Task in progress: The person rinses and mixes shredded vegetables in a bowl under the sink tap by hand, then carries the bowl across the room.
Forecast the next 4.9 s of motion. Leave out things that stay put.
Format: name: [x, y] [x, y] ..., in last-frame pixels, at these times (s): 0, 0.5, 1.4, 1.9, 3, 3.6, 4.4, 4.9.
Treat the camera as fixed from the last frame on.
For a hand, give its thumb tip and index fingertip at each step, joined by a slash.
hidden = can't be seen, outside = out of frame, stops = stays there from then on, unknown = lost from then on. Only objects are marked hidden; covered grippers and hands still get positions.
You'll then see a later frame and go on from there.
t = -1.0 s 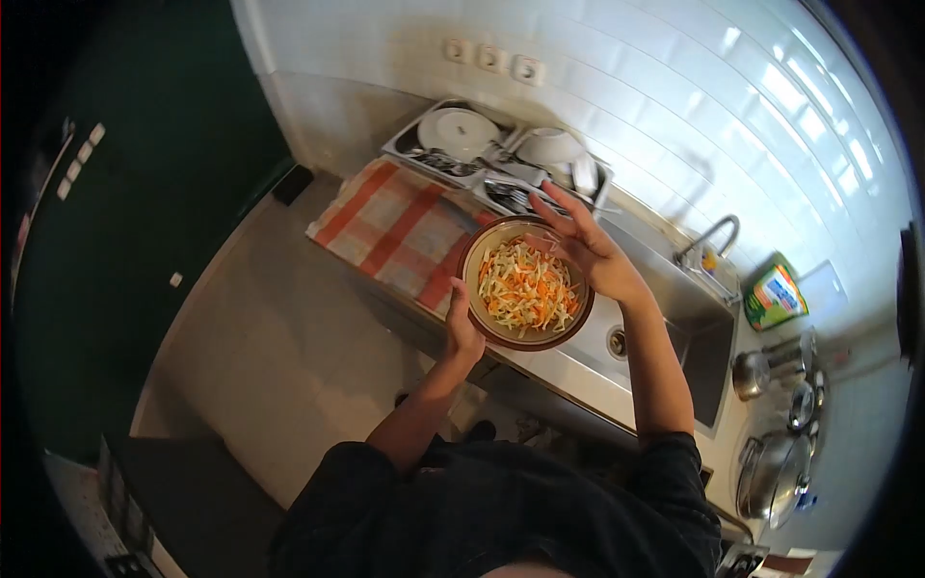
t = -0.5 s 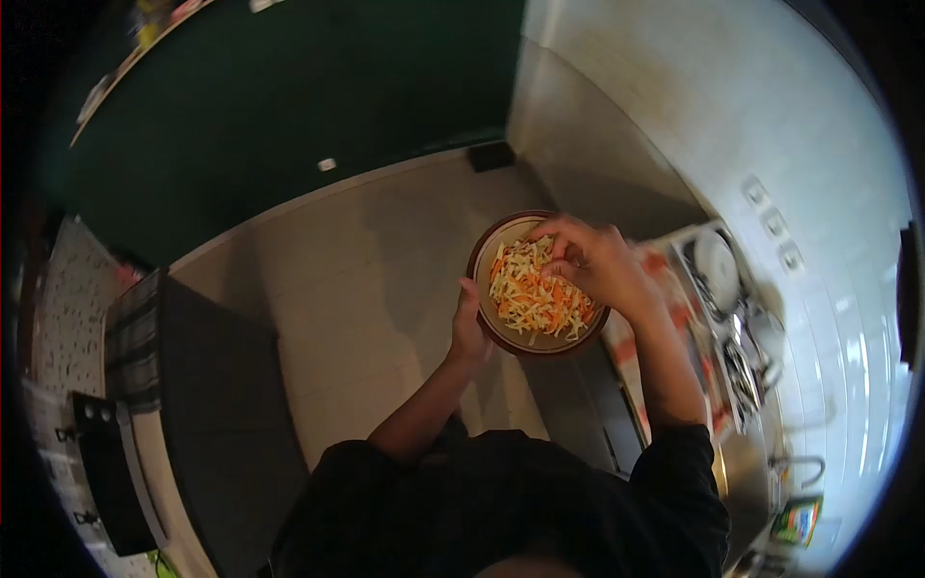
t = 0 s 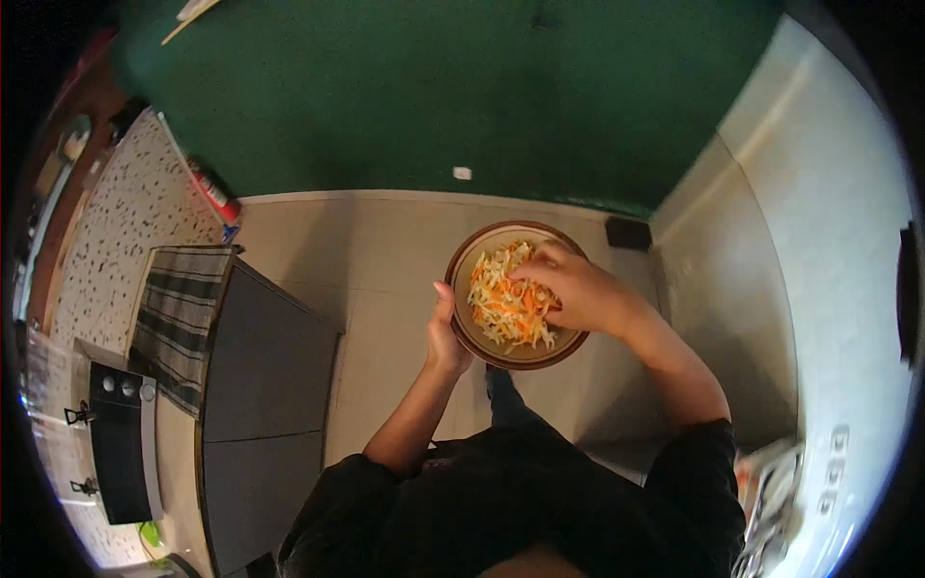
brown-rimmed bowl of shredded vegetables: [517, 295] [312, 173] [192, 110] [122, 196] [93, 395] [127, 502] outside outside
right hand: [530, 280]/[500, 251] [320, 87]/[308, 85] [185, 93]/[183, 96] [115, 174]/[113, 177] [88, 387]/[90, 400] [120, 512]/[121, 515] outside outside

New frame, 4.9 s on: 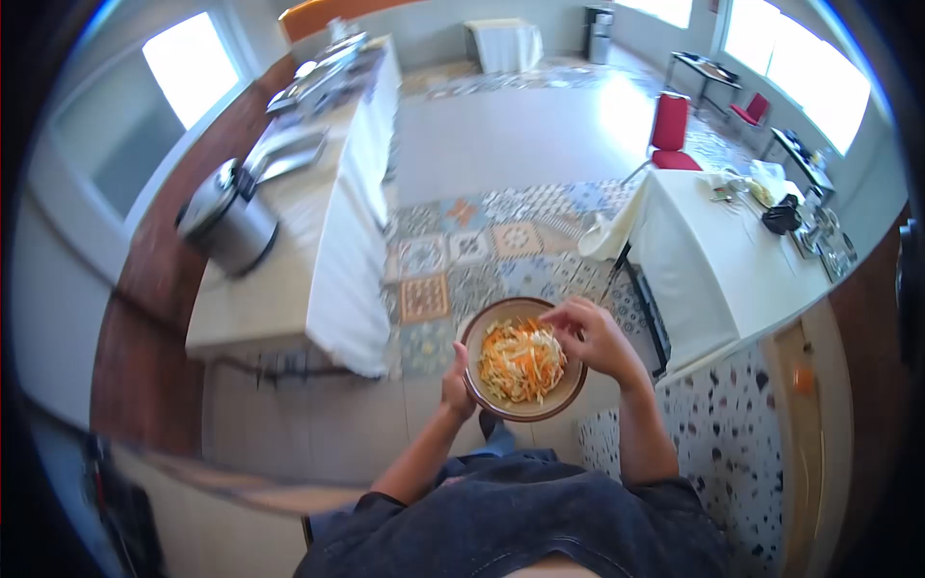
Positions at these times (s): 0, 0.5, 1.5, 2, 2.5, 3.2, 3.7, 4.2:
brown-rimmed bowl of shredded vegetables: [523, 360] [594, 177] [580, 56] [589, 42] [604, 36] [601, 25] stops
left hand: [456, 338]/[492, 334] [552, 149]/[574, 164] [560, 44]/[572, 54] [542, 89]/[539, 95] [572, 48]/[572, 52] [593, 19]/[595, 23] [603, 19]/[604, 21] [600, 17]/[600, 18]
right hand: [561, 331]/[548, 320] [627, 155]/[628, 146] [600, 57]/[595, 60] [602, 42]/[600, 44] [613, 36]/[613, 38] [610, 27]/[609, 28] stops

